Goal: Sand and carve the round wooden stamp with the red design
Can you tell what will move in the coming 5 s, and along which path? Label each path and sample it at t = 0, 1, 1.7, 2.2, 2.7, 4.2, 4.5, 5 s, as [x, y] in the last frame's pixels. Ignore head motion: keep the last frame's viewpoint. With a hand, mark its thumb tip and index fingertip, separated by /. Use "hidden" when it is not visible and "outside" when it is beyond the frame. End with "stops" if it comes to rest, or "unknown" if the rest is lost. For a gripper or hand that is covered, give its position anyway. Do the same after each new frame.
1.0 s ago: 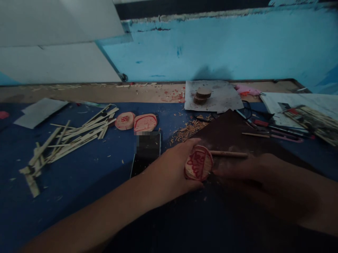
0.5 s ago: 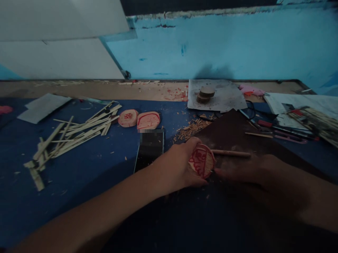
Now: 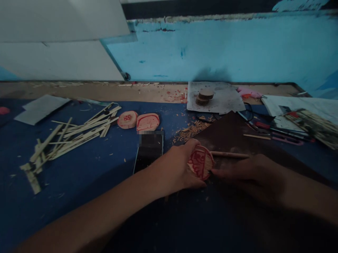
wooden-handled carving knife: [239, 169] [252, 140] [213, 135] hidden hidden hidden hidden hidden
left hand: [207, 188]/[202, 155] [206, 192]/[216, 147] [209, 192]/[214, 160] [212, 191]/[212, 168] [212, 191]/[212, 169] [210, 191]/[211, 166] [211, 194]/[212, 170] [211, 193]/[212, 158]

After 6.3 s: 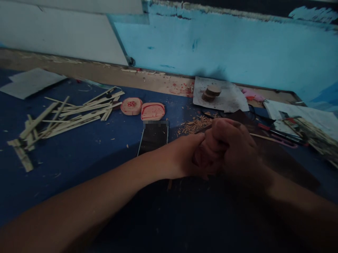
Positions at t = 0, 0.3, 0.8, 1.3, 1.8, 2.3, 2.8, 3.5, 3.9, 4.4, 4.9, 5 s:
wooden-handled carving knife: hidden hidden [225, 126] [228, 138] [224, 130] [222, 125] hidden hidden hidden [223, 124] stops
left hand: [212, 183]/[215, 156] [214, 180]/[218, 159] [211, 182]/[217, 148] [213, 180]/[214, 152] [216, 178]/[215, 157] [210, 181]/[217, 150] [212, 179]/[216, 152] [213, 179]/[212, 155] [211, 179]/[216, 153] [211, 179]/[216, 156] stops
right hand: [212, 118]/[224, 145] [205, 119]/[219, 142] [211, 123]/[217, 124] [212, 133]/[218, 131] [206, 116]/[201, 116] [218, 115]/[210, 113] unknown

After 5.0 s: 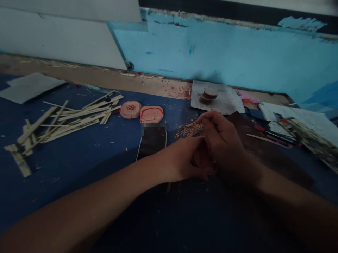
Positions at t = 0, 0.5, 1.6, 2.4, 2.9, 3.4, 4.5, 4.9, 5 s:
round wooden stamp with red design: [203, 158] [205, 157] [205, 156] [204, 158] [203, 159] [204, 157] [204, 163] [205, 164] [206, 165]
wooden-handled carving knife: [221, 124] [222, 123] hidden [210, 129] [207, 131] [218, 127] hidden hidden [251, 164]
left hand: [209, 182]/[212, 157] [210, 181]/[214, 150] [211, 182]/[213, 155] [213, 179]/[211, 160] [210, 179]/[208, 161] [211, 181]/[214, 146] [213, 189]/[203, 148] [218, 191]/[208, 149] [220, 191]/[209, 154]
right hand: [205, 120]/[200, 123] [217, 113]/[210, 116] [215, 133]/[210, 130] [199, 129]/[196, 116] [198, 132]/[193, 120] [208, 125]/[204, 113] unknown

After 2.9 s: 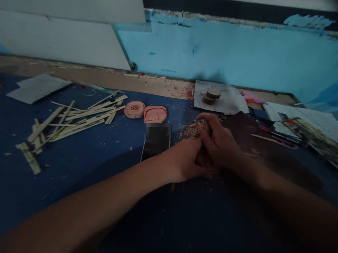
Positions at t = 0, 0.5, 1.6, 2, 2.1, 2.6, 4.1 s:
round wooden stamp with red design: [207, 159] [207, 157] [208, 163] [209, 164] stops
wooden-handled carving knife: [210, 131] [222, 127] hidden hidden [255, 165] hidden hidden
left hand: [214, 179]/[212, 161] [215, 181]/[217, 146] [217, 189]/[207, 148] [222, 192]/[211, 149] [224, 191]/[213, 154] stops
right hand: [202, 132]/[196, 120] [212, 125]/[207, 113] unknown

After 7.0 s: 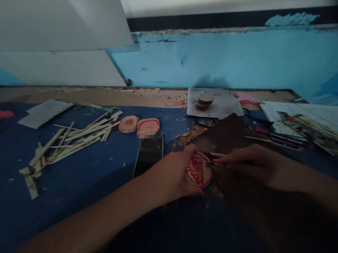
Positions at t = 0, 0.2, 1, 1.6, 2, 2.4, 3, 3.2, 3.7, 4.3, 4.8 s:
round wooden stamp with red design: [198, 171] [199, 171] [205, 161] [210, 172] [210, 170] [211, 174] [211, 170] [210, 170] [216, 173] [214, 173] [213, 172]
wooden-handled carving knife: hidden [236, 165] [243, 144] [224, 142] [223, 144] [212, 139] [229, 136] [224, 140] [221, 139] stops
left hand: [205, 201]/[199, 160] [207, 202]/[199, 160] [208, 182]/[203, 143] [217, 195]/[212, 156] [216, 191]/[209, 163] [215, 189]/[207, 163] [214, 189]/[210, 154] [217, 192]/[209, 154] [223, 177]/[220, 179] [220, 179]/[220, 181] [218, 185]/[218, 186]

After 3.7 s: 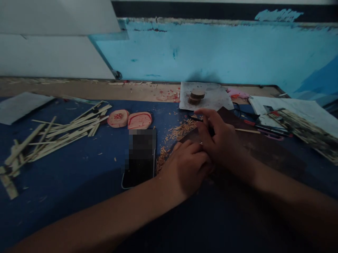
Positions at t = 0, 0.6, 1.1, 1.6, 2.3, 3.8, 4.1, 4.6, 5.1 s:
round wooden stamp with red design: [206, 163] [204, 163] [203, 162] [202, 162] [202, 162] [204, 164] [200, 163] [197, 161] [197, 162]
wooden-handled carving knife: [210, 131] [209, 130] [209, 130] [209, 131] [204, 132] [209, 129] [212, 127] [207, 149] [201, 139]
left hand: [212, 167]/[210, 169] [209, 169]/[209, 171] [207, 174]/[207, 174] [207, 179]/[207, 180] [209, 178]/[199, 156] [207, 162]/[206, 164] [202, 185]/[198, 151] [203, 180]/[202, 155] [204, 181]/[201, 156]
right hand: [200, 125]/[195, 114] [198, 126]/[194, 114] [198, 126]/[194, 114] [198, 126]/[193, 115] [196, 127]/[191, 120] [199, 124]/[194, 113] [201, 123]/[197, 115] [194, 141]/[194, 136] [191, 133]/[189, 128]

